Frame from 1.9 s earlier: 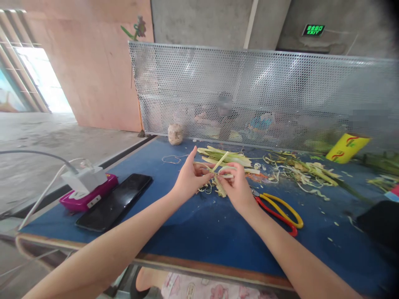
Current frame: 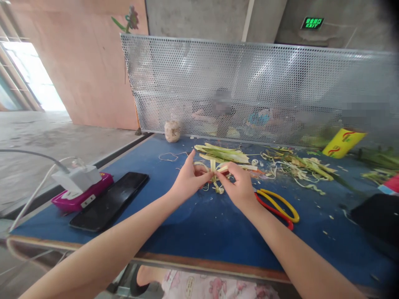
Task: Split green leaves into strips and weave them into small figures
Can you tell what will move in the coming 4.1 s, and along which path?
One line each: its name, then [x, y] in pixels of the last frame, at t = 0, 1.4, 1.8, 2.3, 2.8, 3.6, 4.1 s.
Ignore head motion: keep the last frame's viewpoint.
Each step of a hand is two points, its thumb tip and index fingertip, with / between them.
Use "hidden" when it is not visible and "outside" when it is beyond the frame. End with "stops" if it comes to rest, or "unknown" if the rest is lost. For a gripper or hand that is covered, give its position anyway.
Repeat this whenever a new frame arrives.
small woven leaf-strip figure: [214, 174] [216, 175] [213, 176] [214, 177] [212, 180] [206, 175] [208, 172]
left hand: [215, 174]/[194, 150] [217, 180]/[193, 147] [219, 181]/[189, 148] [216, 177]/[189, 149] [214, 178]/[194, 150] [211, 173]/[212, 176] [208, 167]/[207, 168]
right hand: [218, 172]/[220, 179] [218, 175]/[216, 162] [218, 176]/[214, 175] [218, 179]/[219, 182] [215, 183]/[217, 185] [218, 185]/[203, 183] [218, 184]/[206, 181]

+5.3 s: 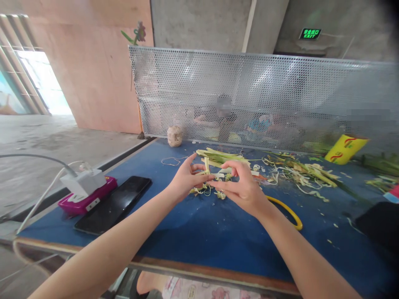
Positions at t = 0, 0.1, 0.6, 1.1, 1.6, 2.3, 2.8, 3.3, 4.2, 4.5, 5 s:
small woven leaf-strip figure: [211, 176] [209, 175] [215, 177] [220, 180] [217, 181] [223, 179] [222, 177] [222, 178] [219, 180] stops
left hand: [215, 176]/[197, 153] [216, 177]/[196, 151] [217, 180]/[201, 151] [223, 185]/[211, 159] [217, 177]/[209, 160] [216, 178]/[211, 149] [220, 183]/[201, 149] [221, 191]/[209, 158] [221, 183]/[203, 146] [218, 178]/[199, 146] [220, 182]/[200, 150]
right hand: [221, 187]/[209, 183] [221, 186]/[210, 176] [223, 177]/[225, 182] [221, 180]/[223, 183] [216, 184]/[212, 178] [217, 178]/[222, 184] [218, 179]/[218, 176] [221, 178]/[221, 175] [215, 188]/[217, 162] [219, 187]/[217, 162] [225, 173]/[221, 181]

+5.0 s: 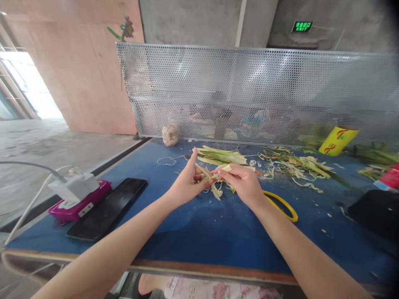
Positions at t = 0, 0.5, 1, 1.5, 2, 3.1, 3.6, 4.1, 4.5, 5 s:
small woven leaf-strip figure: [213, 179] [211, 178] [211, 178] [212, 177] [213, 175] [219, 173] [212, 175] stops
left hand: [216, 180]/[194, 148] [215, 180]/[190, 148] [209, 170]/[190, 146] [211, 175]/[193, 140] [208, 171]/[191, 140] [213, 179]/[199, 150] [214, 178]/[197, 146] [214, 181]/[191, 146] [212, 179]/[186, 145] [210, 171]/[186, 148]
right hand: [220, 171]/[216, 179] [212, 185]/[216, 196] [215, 183]/[217, 191] [209, 181]/[205, 178] [209, 179]/[213, 181] [221, 168]/[216, 175] [216, 175]/[209, 174] [215, 174]/[212, 169] [213, 184]/[221, 194] [211, 182]/[209, 172]

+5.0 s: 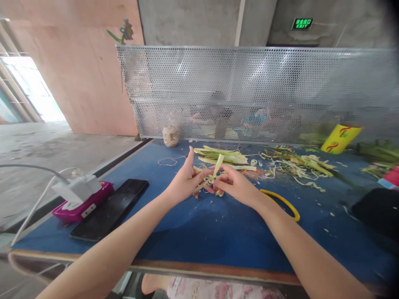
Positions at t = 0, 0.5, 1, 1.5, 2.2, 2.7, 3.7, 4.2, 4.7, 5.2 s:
left hand: [211, 171]/[187, 149] [214, 178]/[195, 144] [216, 180]/[188, 145] [215, 184]/[204, 155] [213, 180]/[200, 153] [211, 178]/[198, 155] [210, 178]/[196, 148] [210, 180]/[198, 148] [212, 176]/[201, 157] [214, 179]/[189, 155]
right hand: [212, 182]/[210, 172] [214, 178]/[208, 180] [213, 180]/[213, 177] [217, 176]/[218, 174] [213, 182]/[215, 163] [213, 190]/[206, 187] [214, 177]/[214, 177] [213, 176]/[212, 176] [216, 178]/[212, 168] [213, 177]/[215, 179]

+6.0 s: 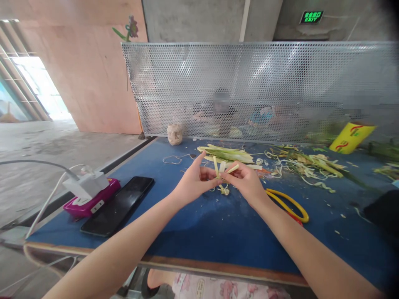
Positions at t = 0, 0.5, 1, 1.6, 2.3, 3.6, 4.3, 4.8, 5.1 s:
left hand: [224, 182]/[206, 152] [219, 179]/[204, 157] [226, 187]/[211, 156] [222, 183]/[214, 159] [219, 187]/[213, 160] [222, 183]/[206, 152] [220, 176]/[206, 153] [219, 174]/[202, 147] [218, 172]/[201, 143]
right hand: [220, 175]/[228, 177] [221, 180]/[216, 180] [218, 180]/[228, 165] [226, 175]/[223, 174] [225, 180]/[217, 181] [223, 178]/[222, 178] [228, 176]/[224, 178] [223, 176]/[227, 170] [214, 183]/[215, 175]

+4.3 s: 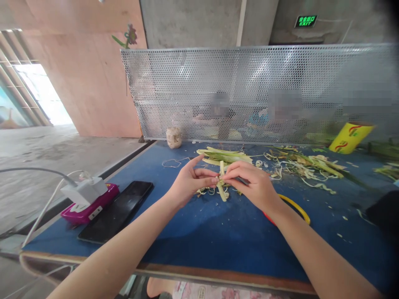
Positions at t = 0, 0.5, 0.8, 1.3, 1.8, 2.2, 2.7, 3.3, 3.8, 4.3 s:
left hand: [219, 180]/[205, 156] [218, 178]/[201, 151] [217, 176]/[199, 146] [217, 177]/[205, 147] [222, 181]/[208, 150] [224, 186]/[211, 149] [219, 175]/[204, 150] [223, 180]/[209, 158] [220, 179]/[203, 153] [219, 180]/[203, 149]
right hand: [227, 180]/[223, 182] [222, 180]/[226, 174] [213, 187]/[214, 178] [216, 182]/[220, 171] [224, 173]/[226, 167] [225, 172]/[227, 174] [220, 176]/[221, 184] [220, 178]/[221, 178] [223, 172]/[222, 177] [220, 177]/[222, 183]

